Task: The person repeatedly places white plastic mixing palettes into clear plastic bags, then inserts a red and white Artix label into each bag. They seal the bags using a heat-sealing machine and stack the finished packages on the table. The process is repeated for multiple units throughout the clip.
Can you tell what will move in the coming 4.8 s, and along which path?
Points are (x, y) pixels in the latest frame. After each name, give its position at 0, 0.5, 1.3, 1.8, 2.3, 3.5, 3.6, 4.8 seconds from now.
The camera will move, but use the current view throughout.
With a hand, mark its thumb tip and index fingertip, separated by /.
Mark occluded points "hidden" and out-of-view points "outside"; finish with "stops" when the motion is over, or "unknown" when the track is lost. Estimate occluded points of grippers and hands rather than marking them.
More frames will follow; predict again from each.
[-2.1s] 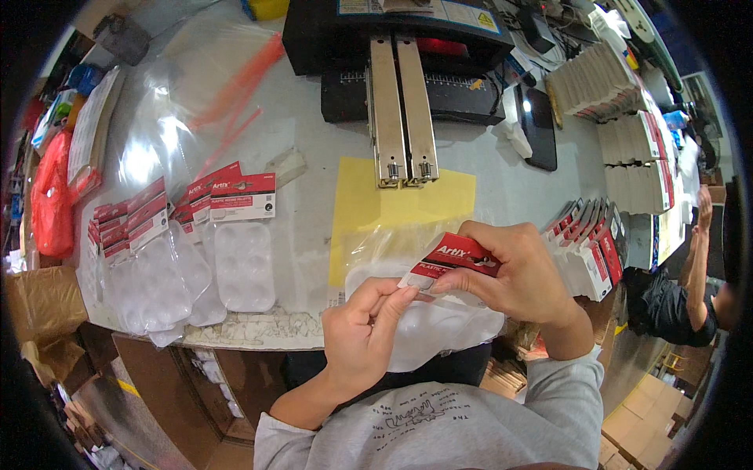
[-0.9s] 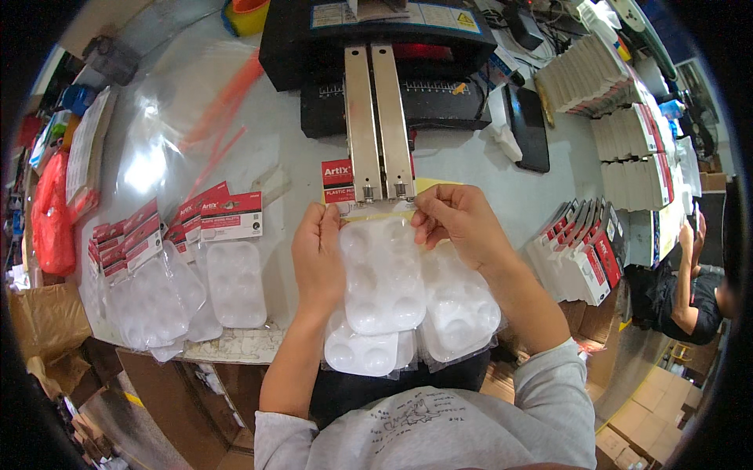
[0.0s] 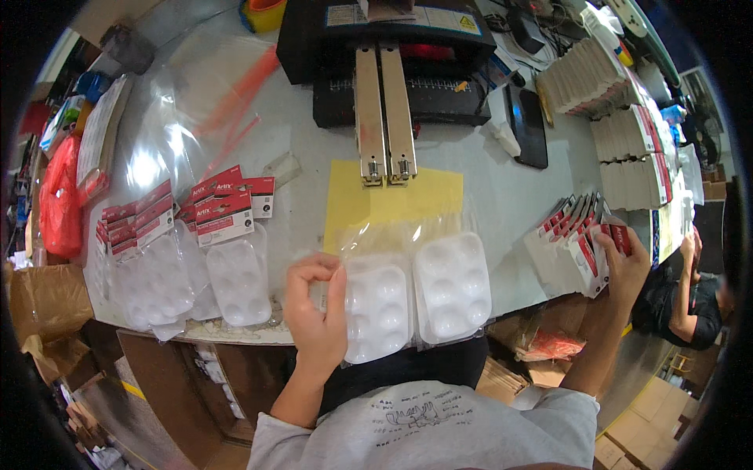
bagged white palette: (376, 310) (382, 343) (402, 322) (381, 307) (387, 295) (291, 220) stops
red and white Artix label: (614, 240) (405, 293) (403, 239) (386, 219) (378, 201) (256, 173) stops
bagged white palette: hidden hidden hidden hidden hidden (413, 301) (411, 304) (384, 319)
red and white Artix label: hidden hidden hidden hidden hidden (611, 231) (601, 233) (383, 233)
left hand: (343, 275)/(337, 276) (382, 288)/(390, 283) (372, 279)/(375, 282) (333, 257)/(349, 262) (339, 230)/(345, 245) (381, 261)/(376, 263) (378, 268)/(373, 273) (339, 254)/(352, 263)
right hand: (596, 235)/(608, 222) (411, 288)/(400, 253) (421, 230)/(432, 218) (441, 259)/(434, 265) (430, 228)/(432, 245) (590, 242)/(603, 221) (578, 249)/(587, 222) (441, 258)/(436, 269)

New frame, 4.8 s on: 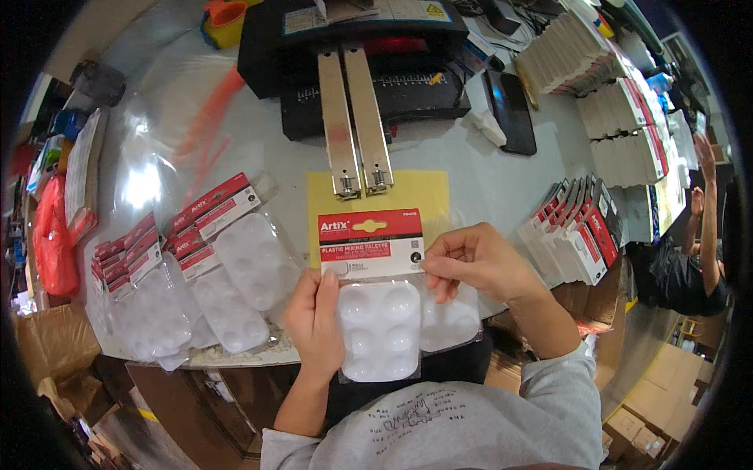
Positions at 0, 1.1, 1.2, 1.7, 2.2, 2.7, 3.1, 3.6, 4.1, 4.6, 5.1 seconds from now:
bagged white palette: (380, 330) (196, 292) stops
red and white Artix label: (371, 242) (177, 228) stops
bagged white palette: hidden (373, 311) (373, 311) (395, 338) (374, 323) (367, 268) (315, 288) (249, 286) stops
red and white Artix label: hidden (614, 219) (618, 218) (410, 262) (366, 246) (348, 186) (298, 202) (212, 233) stops
bagged white palette: hidden hidden hidden hidden hidden (445, 294) (445, 294) (445, 294) (403, 336) (400, 327) (375, 315)
red and white Artix label: hidden hidden hidden hidden hidden hidden hidden (618, 223) (421, 264) (412, 260) (371, 239)
left hand: (325, 273)/(340, 279) (334, 280)/(323, 281) (327, 276)/(317, 279) (370, 297)/(372, 296) (329, 282)/(339, 279) (310, 211)/(323, 227) (255, 235)/(260, 234) (406, 263)/(393, 263) (385, 295)/(390, 293) (380, 286)/(380, 289) (321, 269)/(335, 273)
right hand: (430, 265)/(427, 276) (593, 233)/(609, 199) (596, 227)/(613, 196) (396, 288)/(417, 260) (421, 263)/(424, 252) (402, 193)/(400, 207) (474, 202)/(487, 171) (590, 227)/(607, 195) (411, 281)/(427, 245) (410, 281)/(423, 250) (429, 267)/(427, 268)

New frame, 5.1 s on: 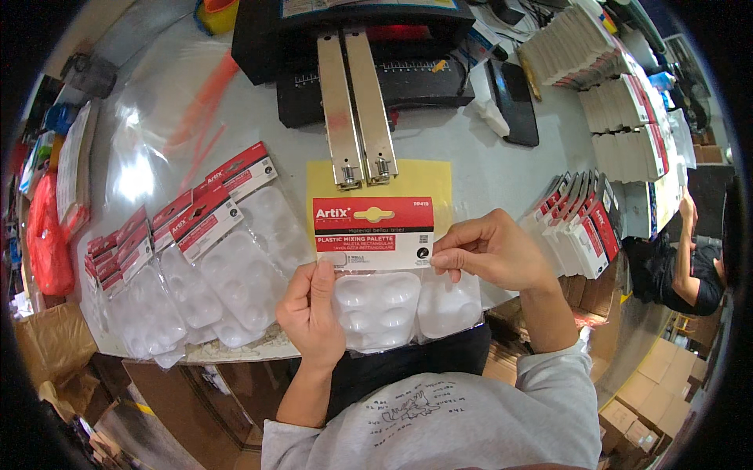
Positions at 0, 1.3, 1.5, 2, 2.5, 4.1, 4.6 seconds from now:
bagged white palette: (376, 310) (267, 240) (267, 240) (267, 240) (267, 240) hidden hidden
red and white Artix label: (373, 231) (203, 222) (203, 222) (203, 222) (203, 222) hidden hidden
bagged white palette: hidden (375, 303) (375, 303) (393, 324) (379, 317) (251, 249) (231, 253)
red and white Artix label: hidden hidden (617, 210) (411, 262) (387, 249) (202, 209) (213, 190)
left hand: (321, 262)/(335, 266) (321, 276)/(303, 268) (326, 269)/(313, 269) (372, 293)/(373, 285) (337, 274)/(343, 272) (279, 265)/(266, 226) (339, 270)/(324, 271)
right hand: (432, 260)/(429, 261) (580, 245)/(606, 193) (593, 217)/(609, 190) (400, 276)/(414, 244) (427, 252)/(434, 230) (585, 255)/(613, 196) (573, 242)/(590, 205)

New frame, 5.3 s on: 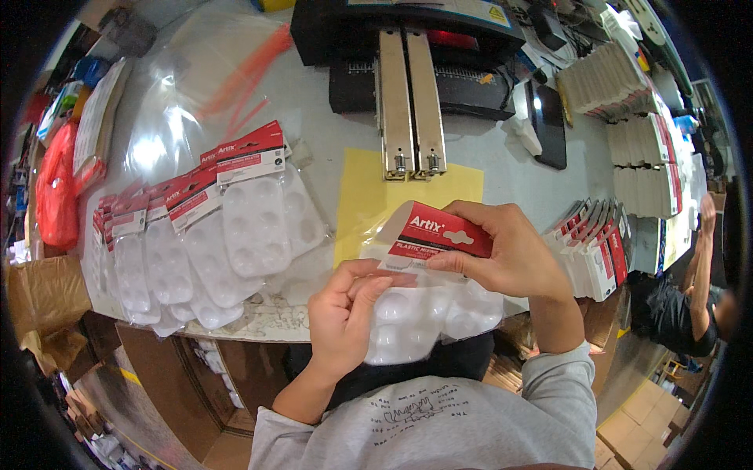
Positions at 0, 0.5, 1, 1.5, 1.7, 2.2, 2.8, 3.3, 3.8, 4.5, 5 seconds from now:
bagged white palette: (402, 322) (408, 327) (395, 310) (395, 278) (400, 277) (386, 258) (272, 257) (272, 257) (272, 257) (272, 257) hidden
red and white Artix label: (435, 241) (430, 258) (395, 230) (393, 193) (397, 193) (383, 172) (230, 199) (230, 199) (230, 199) (230, 199) hidden
bagged white palette: hidden hidden hidden hidden hidden (396, 320) (396, 320) (412, 322) (400, 309) (395, 246) (270, 256)
red and white Artix label: hidden hidden hidden hidden hidden hidden (625, 242) (448, 254) (424, 242) (388, 164) (241, 193)
left hand: (377, 281)/(382, 277) (388, 275)/(388, 279) (352, 254)/(364, 259) (349, 209)/(361, 223) (353, 202)/(362, 220) (318, 189)/(327, 197) (366, 246)/(355, 248) (402, 286)/(408, 290) (377, 264)/(379, 265) (347, 186)/(350, 204) (241, 204)/(238, 192)
right hand: (439, 270)/(446, 228) (428, 274)/(440, 245) (453, 256)/(448, 262) (447, 216)/(444, 227) (446, 207)/(443, 216) (474, 190)/(471, 183) (601, 251)/(628, 214) (439, 271)/(452, 238) (446, 261)/(458, 235) (442, 185)/(437, 197) (569, 241)/(598, 193)

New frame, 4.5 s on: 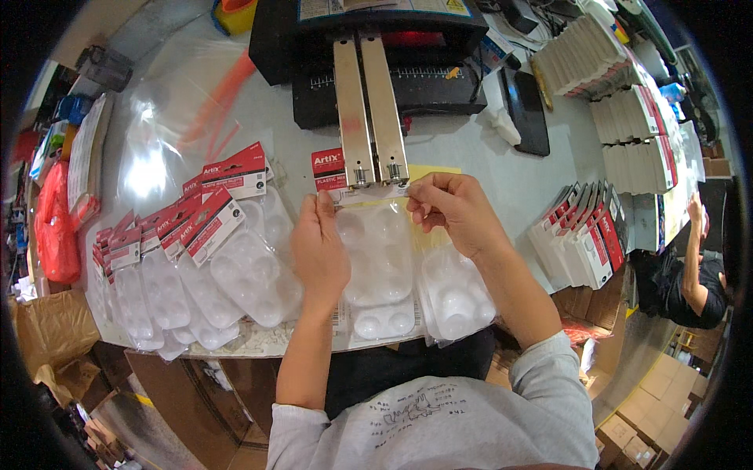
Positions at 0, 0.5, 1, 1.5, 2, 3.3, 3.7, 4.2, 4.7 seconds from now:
bagged white palette: (375, 255) (257, 276) hidden hidden hidden hidden hidden hidden hidden
red and white Artix label: (359, 175) (222, 219) hidden hidden hidden hidden hidden hidden hidden
bagged white palette: (456, 294) (456, 294) (456, 294) (430, 336) (412, 339) (310, 291) (214, 275) (266, 242) (266, 242)
red and white Artix label: hidden hidden (613, 221) (502, 266) (428, 279) (290, 203) (188, 215) (248, 175) (248, 175)
bagged white palette: hidden hidden hidden hidden hidden (380, 294) (380, 294) (377, 300) (396, 337)
red and white Artix label: hidden hidden hidden hidden hidden hidden hidden (614, 238) (428, 275)
left hand: (320, 202)/(328, 218) (223, 230)/(220, 218) (411, 247)/(398, 250) (407, 299)/(414, 289) (388, 293)/(388, 292) (256, 225)/(256, 222) (255, 282)/(239, 240) (351, 258)/(347, 261) (382, 298)/(389, 297)
right hand: (416, 190)/(412, 202) (557, 232)/(583, 177) (593, 241)/(614, 192) (500, 277)/(509, 242) (426, 287)/(437, 259) (530, 209)/(521, 208) (589, 259)/(619, 200) (597, 248)/(618, 208) (426, 288)/(435, 251)

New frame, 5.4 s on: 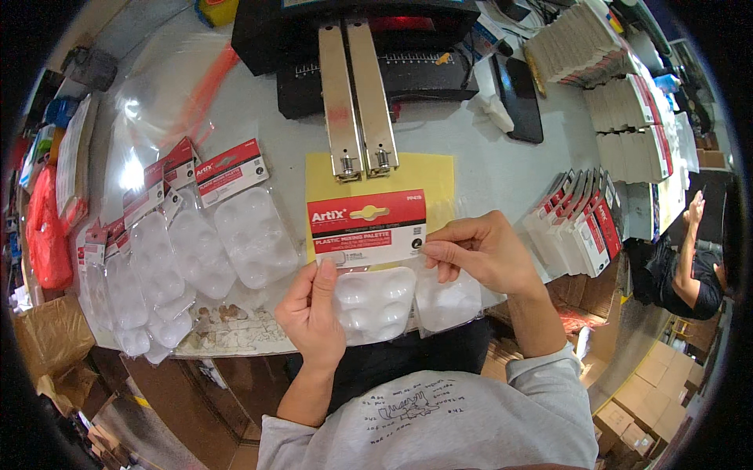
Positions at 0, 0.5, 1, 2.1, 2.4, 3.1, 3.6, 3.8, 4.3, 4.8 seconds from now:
bagged white palette: (374, 304) (365, 249) (237, 268) (237, 268) (237, 268) (237, 268) hidden hidden hidden hidden
red and white Artix label: (367, 227) (347, 162) (221, 200) stops
bagged white palette: hidden (443, 283) (443, 283) (410, 329) (402, 323) (364, 256) (253, 267) (232, 277) stops
red and white Artix label: hidden hidden hidden (424, 264) (419, 256) (348, 172) (224, 198) (190, 216) stops
bagged white palette: hidden hidden hidden hidden hidden (444, 281) (444, 281) (444, 281) (424, 310) (408, 321)
red and white Artix label: hidden hidden hidden hidden hidden hidden hidden (602, 216) (574, 236) (425, 261)
left hand: (324, 265)/(334, 259) (309, 195)/(321, 208) (219, 222)/(203, 213) (385, 287)/(384, 289) (373, 281)/(376, 284) (310, 202)/(320, 219) (241, 223)/(241, 225) (339, 248)/(314, 243) (400, 272)/(403, 267) (384, 280)/(384, 284)
right hand: (429, 248)/(424, 250) (409, 181)/(402, 193) (573, 220)/(610, 173) (422, 281)/(431, 253) (420, 268)/(423, 233) (408, 193)/(402, 204) (553, 211)/(578, 172) (577, 249)/(615, 189) (538, 262)/(563, 213) (418, 275)/(428, 254)

